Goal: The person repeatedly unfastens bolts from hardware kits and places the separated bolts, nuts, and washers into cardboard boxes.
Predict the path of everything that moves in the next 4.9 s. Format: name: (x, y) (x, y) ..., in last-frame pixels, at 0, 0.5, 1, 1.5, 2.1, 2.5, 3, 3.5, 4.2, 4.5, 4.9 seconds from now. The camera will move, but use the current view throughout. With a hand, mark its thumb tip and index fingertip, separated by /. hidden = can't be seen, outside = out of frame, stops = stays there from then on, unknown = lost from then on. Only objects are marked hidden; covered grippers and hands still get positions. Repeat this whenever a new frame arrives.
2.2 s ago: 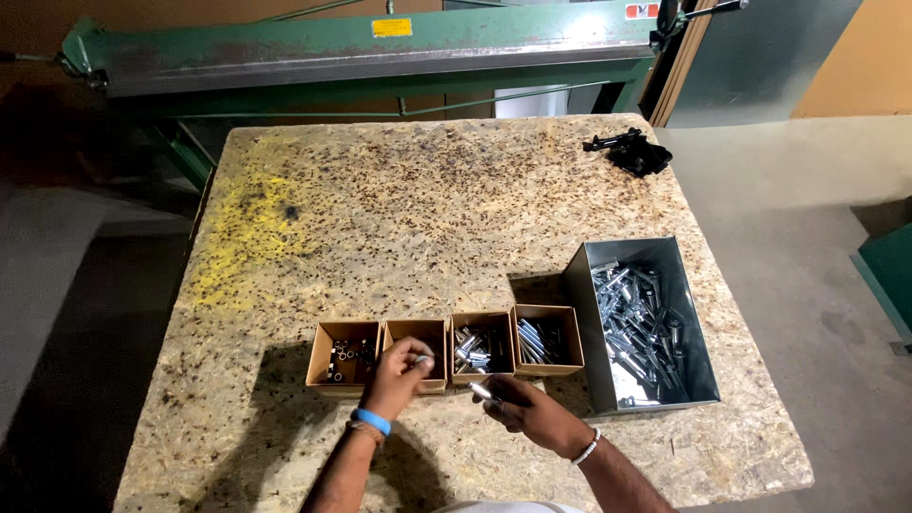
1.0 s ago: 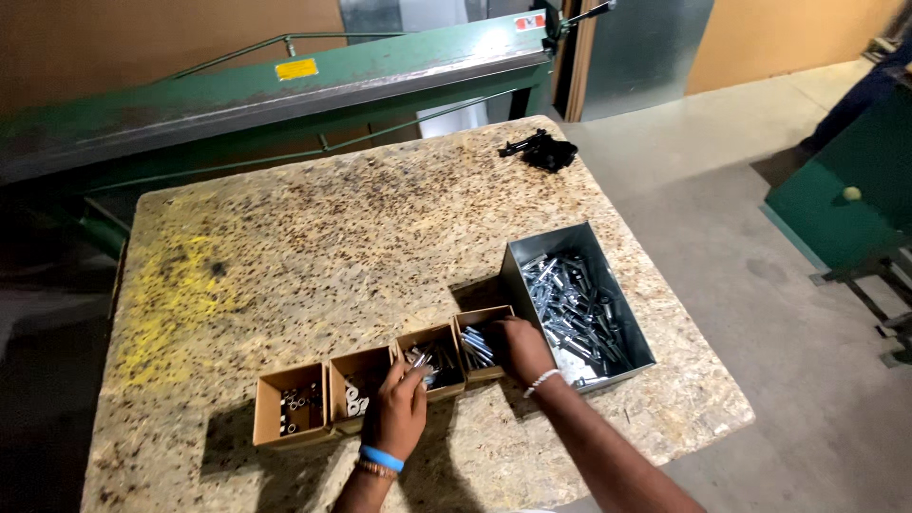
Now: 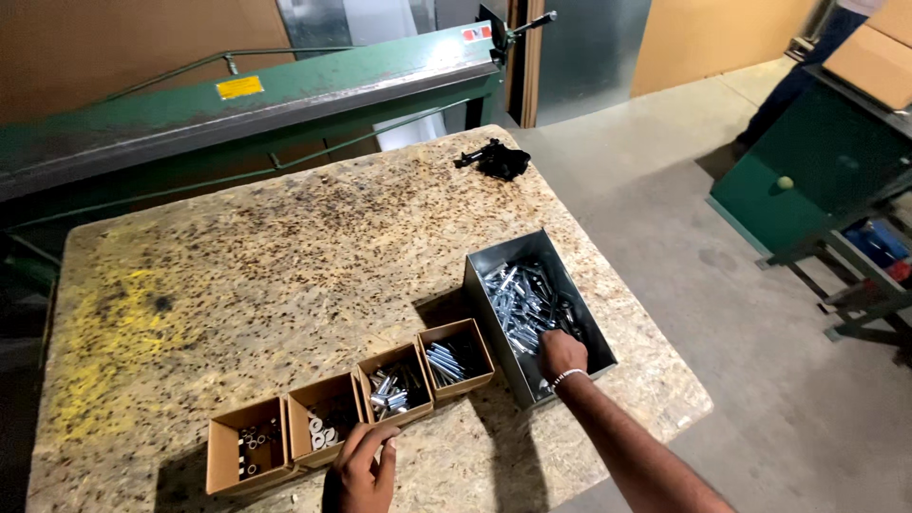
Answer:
threaded steel bolt: hidden (506, 369) (411, 448) (406, 457) (406, 452) (404, 455) (392, 445) (382, 437) (384, 436) (390, 438) (404, 438)
small hex nut: hidden (509, 340) (404, 451) (399, 458) (397, 454) (395, 457) (384, 447) (371, 435) hidden hidden hidden
flat metal washer: hidden (508, 344) (408, 449) (405, 451) (401, 452) hidden hidden hidden (377, 437) (381, 438) (347, 417)
silver metal sleeve: hidden (505, 368) hidden hidden hidden hidden hidden hidden hidden hidden (397, 438)
left hand: (388, 442)/(399, 432) (390, 438)/(399, 429) (396, 463)/(403, 449) (397, 455)/(387, 466) (396, 464)/(398, 453) (393, 458)/(389, 460) (379, 454)/(384, 429) (369, 427)/(354, 453) (284, 438)/(262, 423) (373, 433)/(388, 421) (356, 421)/(358, 419)
right hand: (549, 350)/(548, 353) (511, 358)/(503, 338) (416, 445)/(424, 464) (406, 458)/(405, 470) (408, 452)/(410, 469) (402, 457)/(402, 472) (391, 448)/(402, 462) (377, 446)/(380, 460) (384, 435)/(383, 450) (387, 437)/(389, 451) (399, 441)/(405, 457)

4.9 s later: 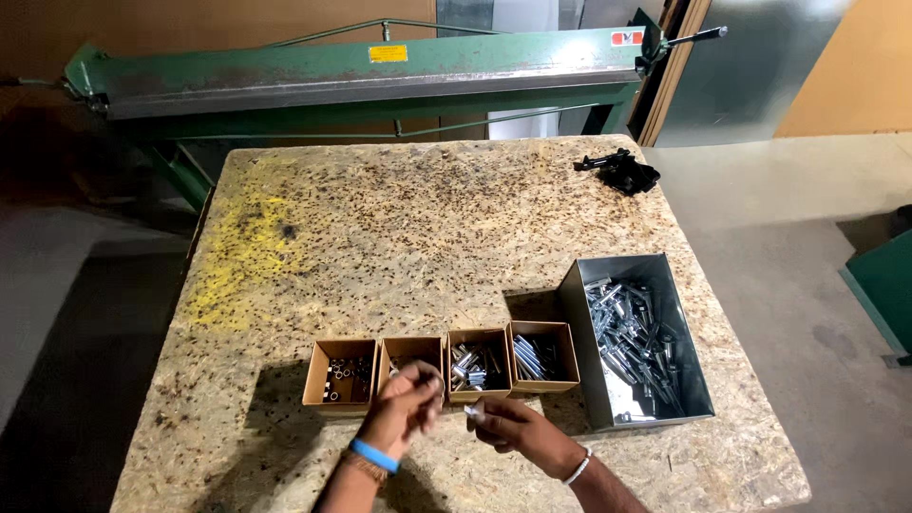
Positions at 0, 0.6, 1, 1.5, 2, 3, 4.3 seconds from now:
threaded steel bolt: (480, 416) (498, 431) (508, 423) hidden hidden hidden hidden
silver metal sleeve: (475, 413) (490, 429) (493, 428) (469, 378) hidden hidden hidden
left hand: (439, 385)/(441, 384) (482, 423)/(495, 421) (493, 426)/(484, 425) (451, 381)/(465, 364) (453, 405)/(459, 402) (443, 422)/(453, 426) (465, 443)/(452, 452)
right hand: (476, 417)/(477, 434) (494, 434)/(490, 444) (508, 433)/(493, 414) (537, 358)/(540, 350) (607, 367)/(600, 338) (623, 379)/(629, 380) (476, 447)/(472, 455)

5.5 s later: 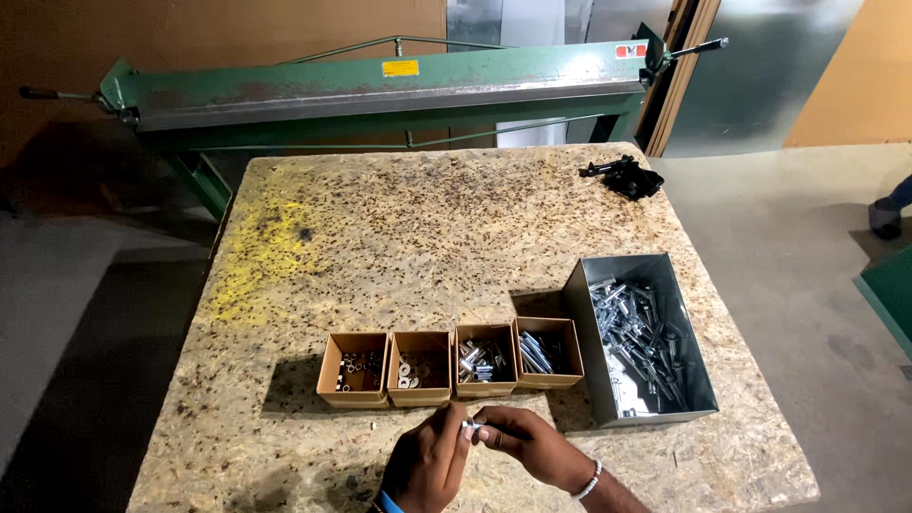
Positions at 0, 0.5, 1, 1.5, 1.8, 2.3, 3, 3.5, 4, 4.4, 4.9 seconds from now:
threaded steel bolt: (479, 427) (473, 417) (467, 403) (468, 397) (482, 398) (495, 409) (525, 343) hidden hidden hidden hidden
flat metal washer: (470, 426) (466, 416) (459, 402) (451, 391) (436, 374) hidden hidden hidden hidden hidden hidden
silver metal sleeve: (477, 427) (473, 417) (466, 403) (462, 394) (475, 393) (484, 411) (468, 359) hidden hidden hidden hidden
steel bolt with sleeve: hidden hidden hidden hidden hidden hidden hidden hidden hidden (635, 366) (505, 419)
left hand: (467, 432)/(472, 421) (461, 424)/(465, 404) (370, 366)/(358, 356) (453, 388)/(451, 386) (436, 376)/(434, 359) (487, 416)/(486, 409) (454, 386)/(471, 379) (466, 407)/(481, 403) (473, 416)/(487, 413) (470, 414)/(479, 410) (488, 424)/(490, 406)
right hand: (478, 433)/(475, 442) (473, 422)/(470, 431) (467, 406)/(470, 419) (464, 402)/(457, 402) (496, 400)/(486, 386) (493, 417)/(481, 419) (536, 354)/(530, 346) (629, 357)/(630, 355) (613, 402)/(621, 388) (630, 365)/(629, 367) (500, 422)/(496, 433)

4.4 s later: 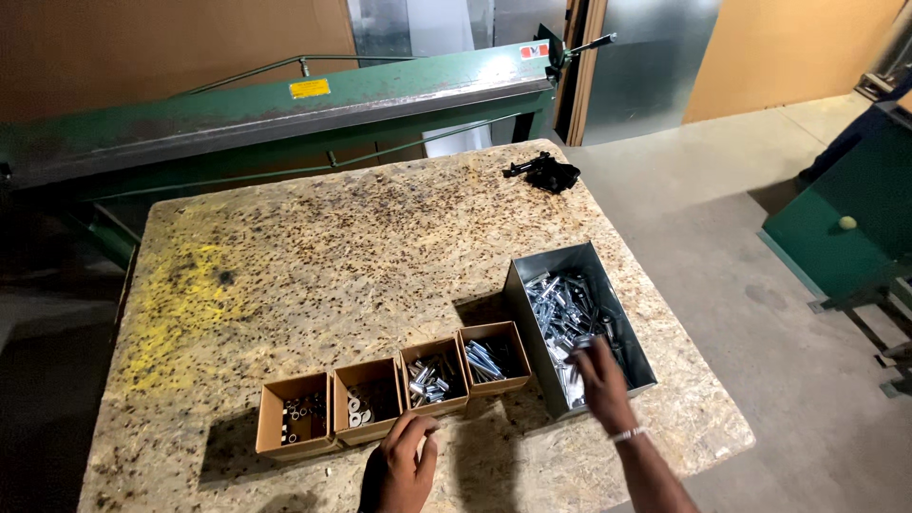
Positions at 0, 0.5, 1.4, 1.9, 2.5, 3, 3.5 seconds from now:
steel bolt with sleeve: (581, 352) (462, 435) (451, 426) (446, 427) (435, 433) (428, 425) (417, 437)
small hex nut: hidden (449, 436) (435, 429) (430, 428) (422, 435) hidden hidden
flat metal washer: hidden (453, 436) (441, 428) (436, 428) (428, 434) (421, 428) (407, 435)
left hand: (428, 436)/(437, 430) (446, 444)/(446, 425) (441, 448)/(429, 464) (434, 437)/(424, 420) (423, 440)/(423, 423) (337, 399)/(335, 399) (393, 422)/(411, 419)
right hand: (576, 353)/(576, 355) (457, 440)/(456, 451) (445, 433)/(459, 446) (441, 435)/(439, 440) (432, 441)/(436, 453) (428, 434)/(417, 432) (418, 443)/(414, 444)

